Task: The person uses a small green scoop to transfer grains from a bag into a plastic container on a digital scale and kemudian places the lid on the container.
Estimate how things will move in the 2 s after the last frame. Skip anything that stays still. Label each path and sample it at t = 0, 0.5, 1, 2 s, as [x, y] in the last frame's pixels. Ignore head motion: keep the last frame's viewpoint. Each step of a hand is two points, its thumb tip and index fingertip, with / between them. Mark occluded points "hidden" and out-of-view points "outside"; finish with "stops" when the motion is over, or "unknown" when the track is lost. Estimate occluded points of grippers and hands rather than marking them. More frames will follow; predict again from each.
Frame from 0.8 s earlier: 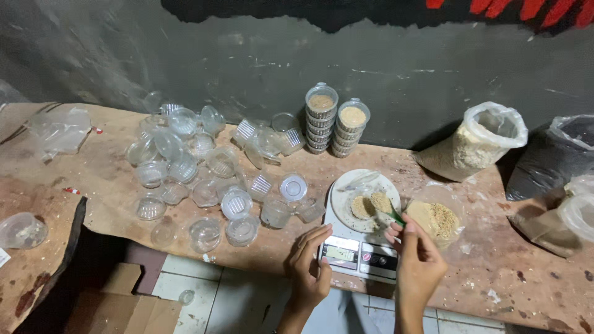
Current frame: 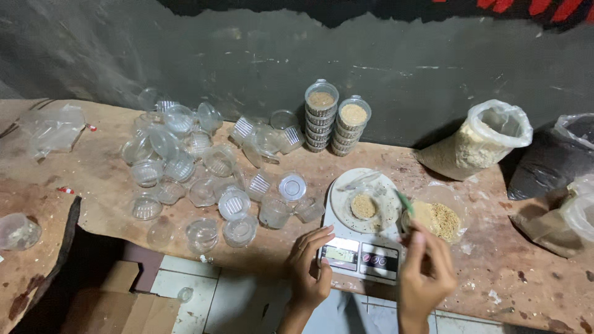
small green scoop: [406, 204] [436, 219] [438, 231] [426, 216]
left hand: [323, 258]/[333, 237] [402, 273]/[406, 233] [421, 283]/[419, 230] [348, 252]/[359, 223]
right hand: [420, 235]/[418, 222] [455, 233]/[447, 223] [461, 237]/[449, 230] [457, 242]/[450, 227]

